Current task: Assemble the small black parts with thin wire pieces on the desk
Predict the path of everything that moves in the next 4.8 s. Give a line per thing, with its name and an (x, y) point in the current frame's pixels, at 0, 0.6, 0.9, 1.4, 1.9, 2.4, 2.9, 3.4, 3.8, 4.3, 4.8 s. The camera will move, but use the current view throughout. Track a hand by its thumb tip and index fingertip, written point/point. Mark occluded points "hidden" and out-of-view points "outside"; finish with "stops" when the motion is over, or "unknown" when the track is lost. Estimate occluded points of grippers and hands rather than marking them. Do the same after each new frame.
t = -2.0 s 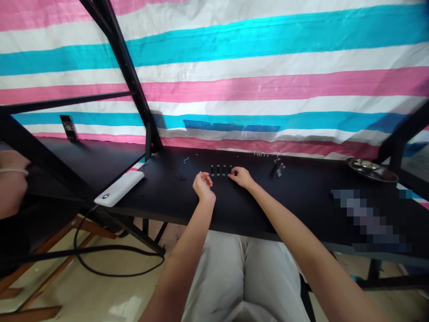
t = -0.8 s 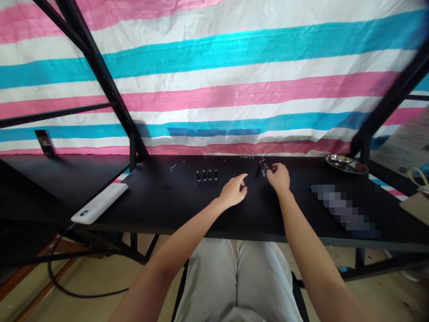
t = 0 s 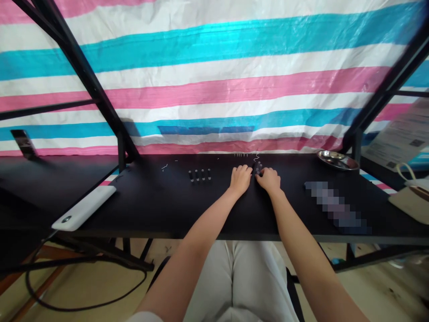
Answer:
small black cylindrical part with silver tip: (257, 170) (254, 169) (249, 169) (244, 169) (242, 172) (240, 172) (227, 172) (214, 174) stops
left hand: (251, 175)/(252, 172) (241, 169)/(242, 168) (240, 167)/(241, 166) (243, 168)/(244, 165) (239, 170)/(241, 168) (239, 171)/(240, 170) (201, 174)/(206, 175) (194, 175)/(198, 176) (195, 175)/(200, 176) (216, 178)/(217, 186) (220, 181)/(218, 190)
right hand: (256, 175)/(260, 173) (254, 172)/(254, 174) (249, 174)/(248, 174) (247, 175)/(244, 175) (242, 175)/(239, 173) (241, 175)/(239, 172) (225, 175)/(229, 178) (215, 179)/(216, 179) (217, 179)/(217, 176) (261, 173)/(263, 171) (250, 171)/(254, 170)

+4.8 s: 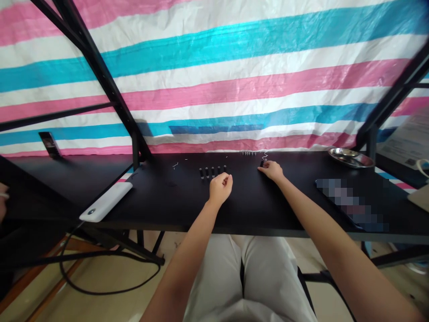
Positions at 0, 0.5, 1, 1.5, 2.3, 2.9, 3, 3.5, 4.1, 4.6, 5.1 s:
small black cylindrical part with silver tip: (262, 165) (244, 175) (238, 176) (237, 171) (239, 174) (239, 175) (241, 171) (233, 170) stops
left hand: (231, 177)/(229, 186) (234, 180)/(237, 170) (237, 179)/(239, 175) (231, 173)/(233, 168) (238, 178)/(238, 173) (236, 177)/(236, 173) (231, 174)/(232, 171) (223, 171)/(226, 172) (242, 185)/(243, 180) (245, 193)/(248, 186) (212, 168)/(201, 156)
right hand: (259, 168)/(262, 167) (243, 179)/(246, 181) (240, 178)/(238, 177) (243, 175)/(244, 176) (244, 176)/(242, 176) (241, 177)/(240, 175) (241, 175)/(241, 174) (231, 174)/(232, 174) (257, 183)/(258, 181) (265, 187)/(263, 183) (257, 184)/(258, 173)

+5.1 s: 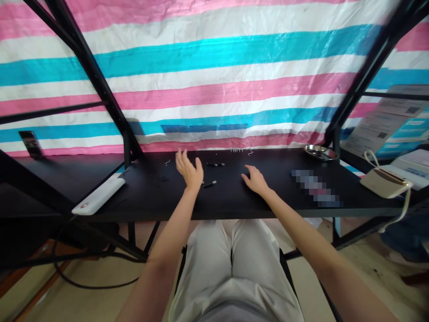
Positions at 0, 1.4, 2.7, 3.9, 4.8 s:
small black cylindrical part with silver tip: (221, 165) hidden (215, 170) (231, 164) (228, 168)
left hand: (201, 160)/(191, 150) (187, 162)/(192, 164) (210, 172)/(208, 164) (226, 167)/(227, 163) (221, 169)/(222, 167)
right hand: (242, 175)/(242, 166) (203, 176)/(199, 172) (217, 171)/(218, 171) (234, 166)/(235, 167) (235, 171)/(234, 171)

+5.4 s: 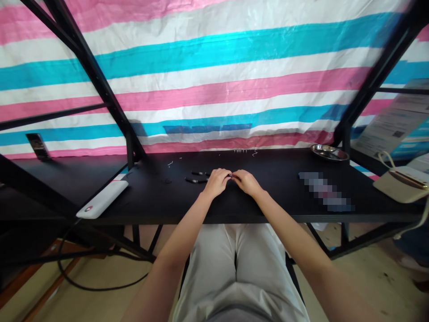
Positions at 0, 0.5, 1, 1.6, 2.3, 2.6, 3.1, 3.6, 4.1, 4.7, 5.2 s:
small black cylindrical part with silver tip: hidden hidden hidden hidden (217, 181) (217, 181) (220, 180) (224, 170) stops
small black cylindrical part with silver tip: (231, 176) (231, 176) (257, 157) stops
left hand: (229, 177)/(232, 176) (229, 178)/(232, 176) (225, 175)/(229, 174) (224, 175)/(228, 174) (208, 173)/(213, 167) (203, 174)/(209, 166) (203, 169)/(207, 164) (220, 169)/(221, 169) (219, 167)/(221, 169) (215, 165)/(216, 176) (213, 165)/(215, 177)
right hand: (232, 178)/(230, 178) (231, 179)/(231, 180) (257, 159)/(258, 160) (257, 160)/(258, 161) (264, 162)/(265, 161) (230, 175)/(230, 175) (222, 179)/(223, 180) (230, 171)/(228, 171) stops

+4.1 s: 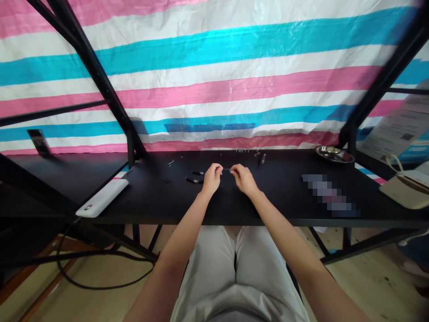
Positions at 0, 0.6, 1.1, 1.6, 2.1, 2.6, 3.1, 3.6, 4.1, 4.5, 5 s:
small black cylindrical part with silver tip: (226, 170) (224, 171) (224, 171) (232, 169) (228, 176) (244, 167) (261, 162) stops
left hand: (220, 168)/(222, 170) (216, 165)/(217, 176) (214, 165)/(216, 177) (216, 165)/(217, 169) (224, 172)/(227, 171) (221, 171)/(223, 168) (220, 171)/(223, 170) (221, 171)/(223, 169) (221, 172)/(222, 169) (218, 171)/(219, 169) (193, 163)/(193, 160)
right hand: (232, 172)/(230, 172) (230, 173)/(228, 173) (231, 173)/(229, 171) (234, 171)/(232, 171) (228, 178)/(226, 177) (243, 167)/(244, 167) (260, 161)/(262, 161) (259, 162)/(261, 162) (262, 166)/(263, 166) (261, 165)/(264, 166) (258, 161)/(260, 164)

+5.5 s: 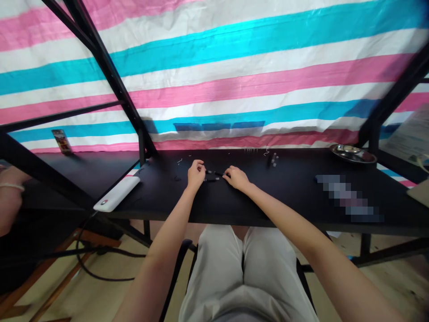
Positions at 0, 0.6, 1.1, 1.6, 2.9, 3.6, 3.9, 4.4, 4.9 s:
small black cylindrical part with silver tip: (216, 174) (240, 158) (240, 166) (239, 167) (238, 173) (271, 164) stops
left hand: (202, 168)/(204, 164) (232, 160)/(234, 161) (234, 162)/(232, 164) (233, 162)/(232, 163) (237, 167)/(237, 171) (235, 169)/(237, 170) (235, 169)/(237, 170) (235, 170)/(237, 170) (216, 165)/(216, 161)
right hand: (224, 176)/(225, 176) (245, 163)/(244, 162) (243, 167)/(241, 166) (242, 167)/(240, 166) (237, 176)/(234, 174) (269, 165)/(271, 167) (270, 167)/(272, 168) (273, 168)/(275, 169) (267, 167)/(268, 170)

